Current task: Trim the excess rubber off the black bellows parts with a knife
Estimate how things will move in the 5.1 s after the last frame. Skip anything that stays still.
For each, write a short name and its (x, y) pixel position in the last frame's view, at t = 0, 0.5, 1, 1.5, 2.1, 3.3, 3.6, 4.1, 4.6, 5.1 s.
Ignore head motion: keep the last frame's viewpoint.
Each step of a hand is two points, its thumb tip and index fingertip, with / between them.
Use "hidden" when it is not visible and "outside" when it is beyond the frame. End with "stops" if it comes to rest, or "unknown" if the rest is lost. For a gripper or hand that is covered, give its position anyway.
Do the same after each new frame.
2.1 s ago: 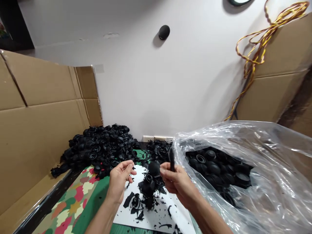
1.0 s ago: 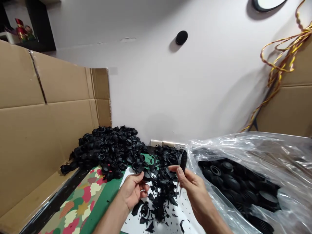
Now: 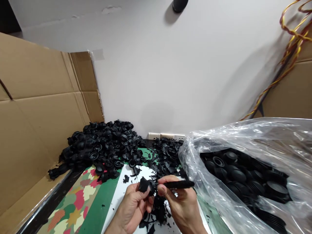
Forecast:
black-handled trimming knife: (175, 185) (186, 170) (171, 180) (166, 190) (181, 170) (157, 216) (160, 194) (177, 185) (158, 216) (182, 180)
black rubber bellows part: (146, 187) (153, 193) (150, 185) (153, 190) (160, 205) (153, 198) (153, 197) (151, 195) (151, 198) (153, 198)
left hand: (154, 188)/(149, 188) (158, 192)/(153, 196) (151, 182)/(146, 181) (147, 176)/(147, 179) (162, 197)/(165, 204) (155, 185)/(156, 182) (156, 186)/(158, 185) (151, 184)/(153, 183) (153, 185)/(155, 188) (153, 185)/(154, 187)
right hand: (159, 186)/(158, 186) (172, 167)/(172, 169) (165, 181)/(162, 182) (160, 184)/(160, 194) (173, 167)/(175, 176) (168, 196)/(158, 197) (171, 182)/(165, 183) (171, 179)/(165, 179) (166, 194)/(158, 202) (174, 174)/(175, 184)

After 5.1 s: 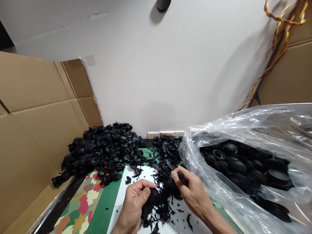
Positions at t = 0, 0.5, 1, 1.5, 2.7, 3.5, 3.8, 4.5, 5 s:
black-handled trimming knife: (181, 177) (171, 186) (167, 186) (169, 188) (181, 172) (183, 174) (181, 176) (185, 171) (167, 183)
black rubber bellows part: (153, 197) (150, 183) (152, 186) (153, 190) (150, 184) (138, 178) (139, 180) (142, 181) (155, 188)
left hand: (152, 185)/(154, 186) (149, 181)/(146, 175) (149, 180)/(148, 177) (155, 185)/(151, 183) (154, 180)/(153, 177) (134, 176)/(137, 173) (136, 177)/(140, 173) (137, 177)/(144, 176) (151, 179)/(153, 188)
right hand: (173, 171)/(175, 181) (161, 184)/(158, 180) (158, 186)/(156, 183) (158, 184)/(157, 192) (170, 167)/(171, 176) (177, 168)/(175, 171) (174, 172)/(171, 167) (179, 170)/(172, 174) (160, 182)/(159, 186)

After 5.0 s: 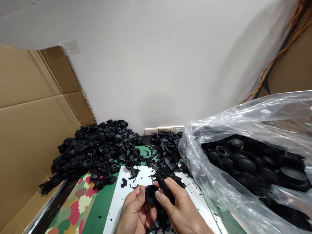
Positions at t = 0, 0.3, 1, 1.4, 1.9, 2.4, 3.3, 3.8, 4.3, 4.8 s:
black rubber bellows part: (152, 195) (156, 196) (153, 197) (152, 196) (155, 197) stops
left hand: (147, 185)/(150, 194) (151, 184)/(154, 196) (151, 187)/(146, 187) (153, 188)/(146, 192) (150, 191)/(150, 193) (149, 195)/(157, 197) (149, 193)/(154, 205) (148, 195)/(153, 205) (148, 194)/(154, 207) (148, 193)/(151, 203)
right hand: (157, 188)/(156, 192) (159, 190)/(160, 193) (154, 188)/(158, 202) (151, 184)/(153, 197) (156, 188)/(164, 198) (157, 187)/(165, 197) (156, 188)/(165, 199) (155, 190)/(164, 199) (153, 194)/(161, 202) (157, 189)/(166, 197)

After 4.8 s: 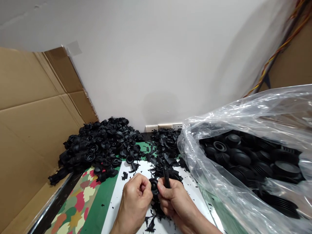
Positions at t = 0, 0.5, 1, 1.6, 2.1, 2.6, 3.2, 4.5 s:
left hand: (146, 184)/(148, 193) (147, 184)/(152, 193) (148, 184)/(155, 193) (139, 176)/(133, 191) (146, 178)/(141, 180) (146, 185)/(150, 188) (147, 185)/(151, 192) (146, 185)/(149, 195)
right hand: (154, 179)/(163, 188) (155, 179)/(162, 187) (152, 180)/(161, 190) (152, 179)/(163, 190) (152, 176)/(157, 194) (154, 177)/(160, 188) (152, 180)/(159, 189) (152, 182)/(160, 191)

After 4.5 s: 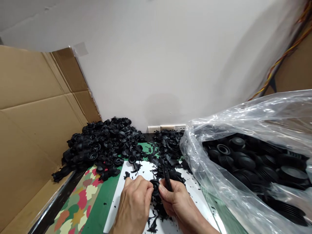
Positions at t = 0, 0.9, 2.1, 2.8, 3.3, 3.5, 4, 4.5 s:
left hand: (149, 185)/(152, 195) (140, 178)/(136, 191) (151, 180)/(148, 180) (148, 184)/(155, 187) (150, 186)/(156, 198) (150, 187)/(155, 196) (149, 184)/(151, 194) (148, 188)/(155, 197)
right hand: (155, 181)/(163, 191) (155, 183)/(166, 192) (154, 179)/(160, 190) (155, 182)/(162, 189) (155, 187)/(160, 192) (155, 188)/(161, 193) (154, 183)/(164, 192) (154, 186)/(164, 193)

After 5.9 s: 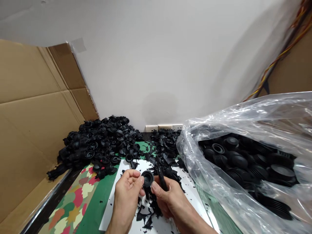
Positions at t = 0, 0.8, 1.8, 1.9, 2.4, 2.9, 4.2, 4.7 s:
black rubber bellows part: (147, 179) (148, 184) (150, 184) (150, 184) (151, 186) (151, 187) (152, 187) (153, 182)
left hand: (146, 175)/(141, 177) (146, 177)/(145, 174) (143, 181)/(149, 185) (144, 181)/(149, 186) (144, 182)/(148, 191) (143, 184)/(148, 192) (145, 183)/(149, 193) (142, 171)/(140, 169)
right hand: (149, 179)/(153, 188) (147, 182)/(151, 189) (151, 182)/(156, 189) (152, 182)/(155, 187) (150, 183)/(152, 187) (149, 184)/(154, 191) (149, 185)/(155, 189) (151, 181)/(161, 191)

